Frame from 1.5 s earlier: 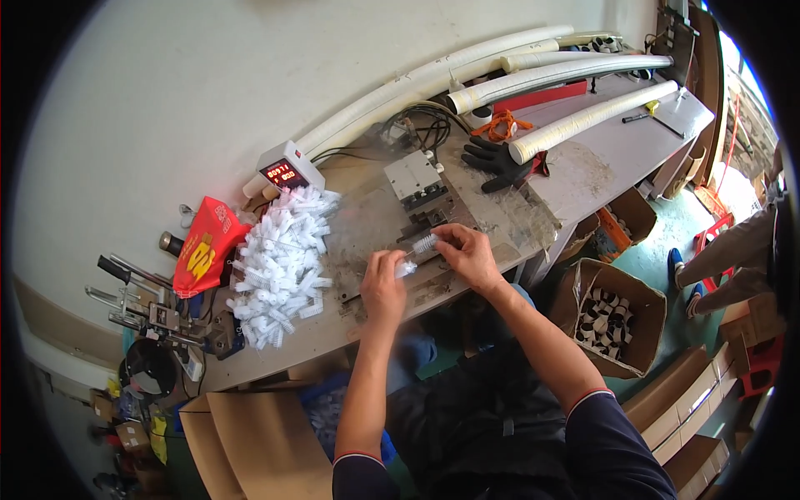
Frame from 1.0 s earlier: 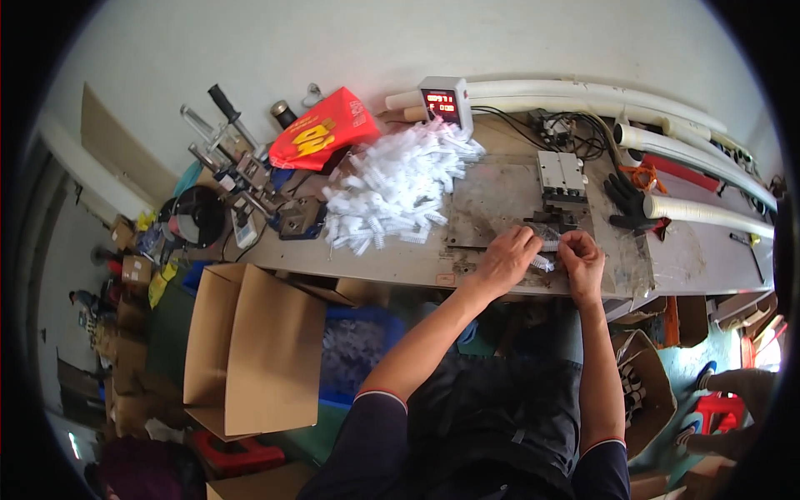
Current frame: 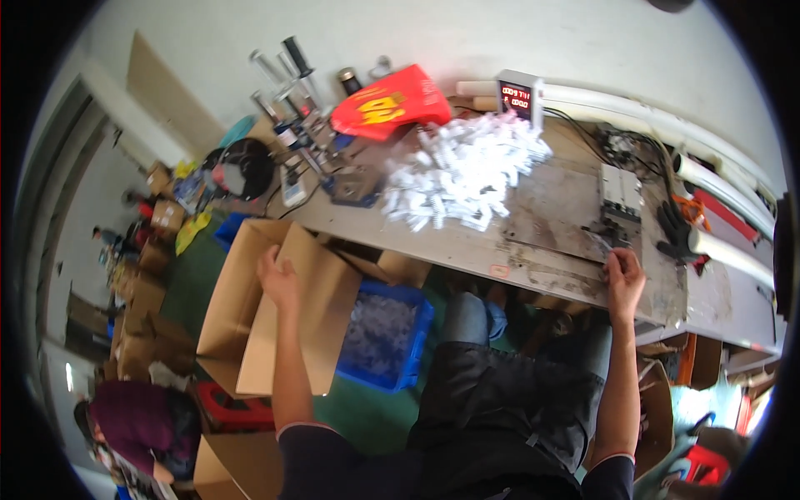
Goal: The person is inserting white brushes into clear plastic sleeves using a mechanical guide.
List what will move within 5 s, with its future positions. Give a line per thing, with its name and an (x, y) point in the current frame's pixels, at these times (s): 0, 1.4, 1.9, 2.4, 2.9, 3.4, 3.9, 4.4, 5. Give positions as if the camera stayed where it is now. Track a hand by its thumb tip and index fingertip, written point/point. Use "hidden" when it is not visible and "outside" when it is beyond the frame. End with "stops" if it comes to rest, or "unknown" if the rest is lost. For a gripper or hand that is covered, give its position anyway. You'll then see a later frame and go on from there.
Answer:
white bristle brush: hidden hidden hidden (592, 252) (609, 253) (610, 246) stops
left hand: (287, 260)/(277, 250) (452, 217)/(439, 195) (478, 218)/(479, 212) (584, 272)/(585, 254) (564, 228)/(565, 220) stops
right hand: (615, 254)/(613, 252) (612, 259)/(611, 258) (610, 260)/(609, 258) (588, 269)/(585, 270) (607, 267)/(606, 271) (611, 259)/(611, 265) stops

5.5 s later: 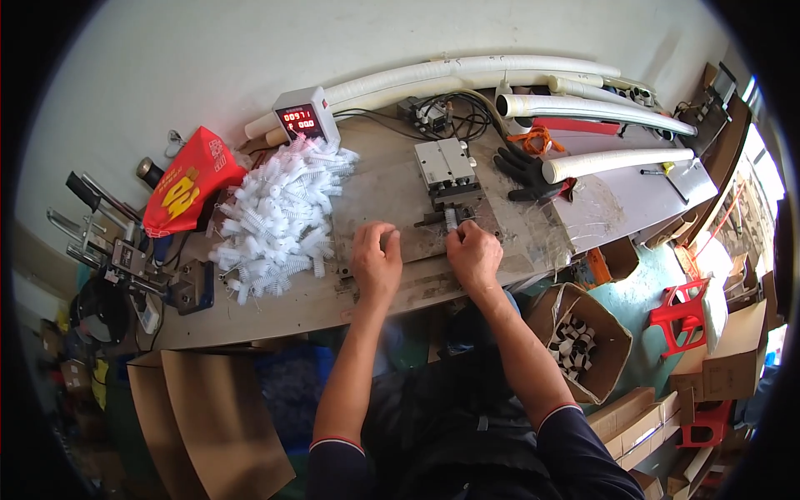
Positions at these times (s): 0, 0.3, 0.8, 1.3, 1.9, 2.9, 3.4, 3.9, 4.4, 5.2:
white bristle brush: (450, 220) (450, 220) (448, 215) (448, 215) (449, 231) (455, 232) (454, 235) (441, 240) (314, 266) (350, 262)
right hand: (454, 230)/(460, 236) (455, 230)/(459, 235) (456, 226)/(462, 235) (456, 231)/(462, 239) (461, 235)/(459, 227) (466, 229)/(458, 228) (468, 229)/(465, 232) (452, 237)/(451, 237) (458, 233)/(454, 236) (446, 243)/(445, 240)

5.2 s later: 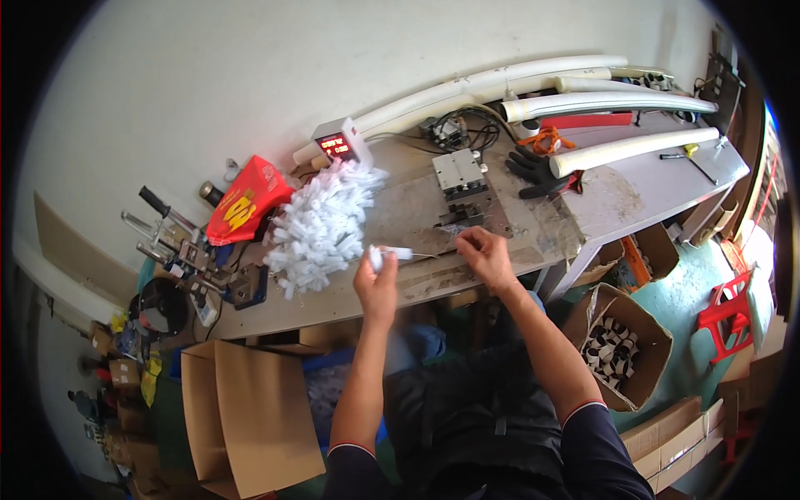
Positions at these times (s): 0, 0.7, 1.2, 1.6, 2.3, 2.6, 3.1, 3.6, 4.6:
white bristle brush: (375, 257) (425, 228) (413, 227) (413, 228) (435, 230) (440, 228) (437, 229) (443, 243) (444, 237)
white bristle brush: (399, 252) (459, 234) (469, 220) (470, 218) (467, 217) (464, 216) (459, 216) (474, 224) (459, 223)
left hand: (392, 252)/(389, 249) (440, 224)/(440, 230) (423, 218)/(423, 224) (419, 218)/(418, 223) (436, 226)/(432, 225) (439, 230)/(436, 223) (432, 232)/(432, 224) (438, 240)/(443, 231) (437, 243)/(439, 231)
right hand: (460, 240)/(460, 239) (469, 247)/(474, 247) (476, 232)/(481, 234) (476, 230)/(483, 233) (472, 227)/(480, 232) (471, 231)/(478, 235) (474, 227)/(478, 232) (480, 223)/(478, 221) (480, 225)/(479, 227)

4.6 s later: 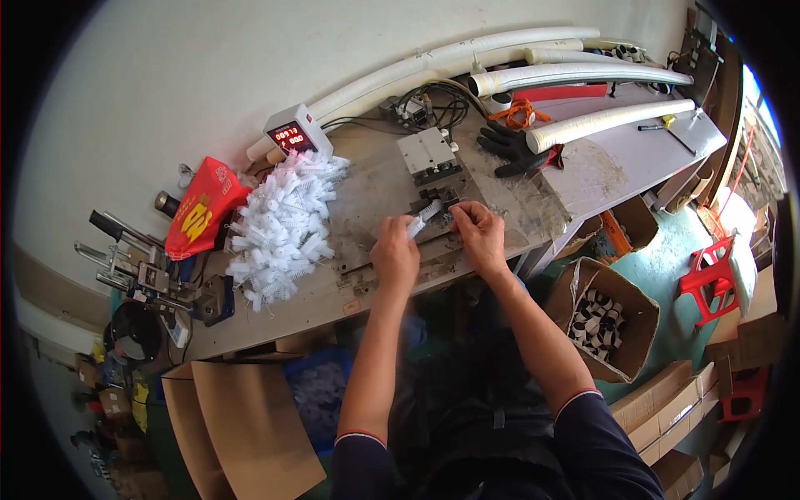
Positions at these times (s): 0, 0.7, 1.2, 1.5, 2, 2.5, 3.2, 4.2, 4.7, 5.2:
white bristle brush: (415, 226) (415, 239) (413, 247) (399, 244) (404, 226) (409, 221) (414, 217) (402, 221) (397, 211) (405, 208)
left hand: (408, 234)/(409, 220) (408, 233)/(411, 221) (413, 235)/(413, 228) (398, 244)/(398, 235) (408, 225)/(402, 218) (406, 225)/(404, 219) (408, 225)/(407, 216) (405, 223)/(401, 218) (408, 217)/(404, 219) (412, 214)/(405, 218)

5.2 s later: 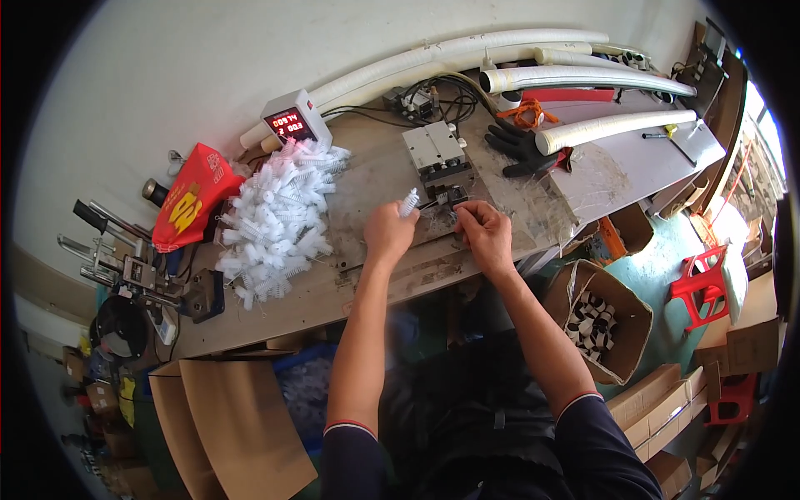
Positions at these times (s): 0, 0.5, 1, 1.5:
white bristle brush: (409, 203) (406, 202) (391, 233) (400, 242)
white bristle brush: (441, 197) (440, 196) (432, 204) (444, 215)
left hand: (417, 209)/(408, 213) (416, 209)/(406, 213) (397, 226)/(393, 222) (401, 230)/(402, 222)

